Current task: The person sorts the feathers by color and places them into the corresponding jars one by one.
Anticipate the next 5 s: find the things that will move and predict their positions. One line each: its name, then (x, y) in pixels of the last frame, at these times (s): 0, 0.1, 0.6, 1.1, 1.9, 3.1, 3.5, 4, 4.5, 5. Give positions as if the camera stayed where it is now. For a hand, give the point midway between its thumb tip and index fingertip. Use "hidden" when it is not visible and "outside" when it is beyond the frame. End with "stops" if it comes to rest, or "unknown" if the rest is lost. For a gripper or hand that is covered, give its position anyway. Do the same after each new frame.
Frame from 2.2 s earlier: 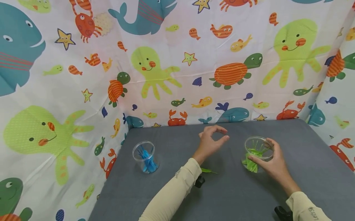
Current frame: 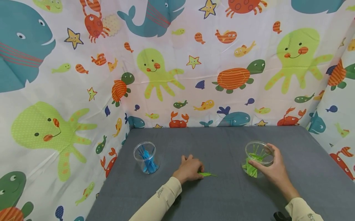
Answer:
green feather: (206, 174) (207, 175) (211, 172) (217, 164) (225, 151) (246, 139) (253, 139) (258, 143) hidden hidden
left hand: (205, 175) (204, 176) (208, 172) (214, 164) (224, 152) (248, 143) (255, 142) (259, 147) (255, 142) (244, 142)

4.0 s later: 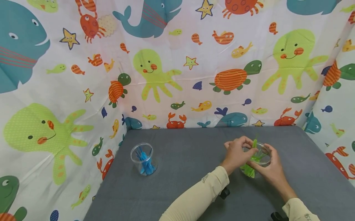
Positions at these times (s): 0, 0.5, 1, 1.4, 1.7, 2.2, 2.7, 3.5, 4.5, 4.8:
green feather: (255, 143) hidden hidden hidden (249, 153) (250, 149) hidden hidden hidden hidden
left hand: (256, 147) (252, 142) (241, 143) (243, 146) (244, 148) (243, 143) (247, 141) (233, 139) (166, 143) (148, 149)

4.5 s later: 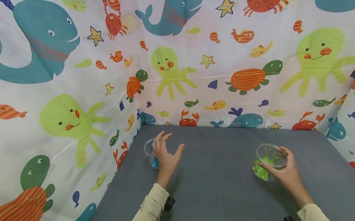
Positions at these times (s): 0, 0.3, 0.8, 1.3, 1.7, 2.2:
clear jar of green feathers: (268, 162) (269, 162) (268, 163) (255, 163) (245, 165) (238, 165)
clear jar of blue feathers: (155, 154) (155, 154) (157, 153) (173, 156) (189, 158) (196, 160)
left hand: (180, 139) (162, 144) (156, 147) (171, 149) (188, 152) (195, 154)
right hand: (271, 153) (271, 154) (270, 155) (257, 154) (247, 156) (240, 157)

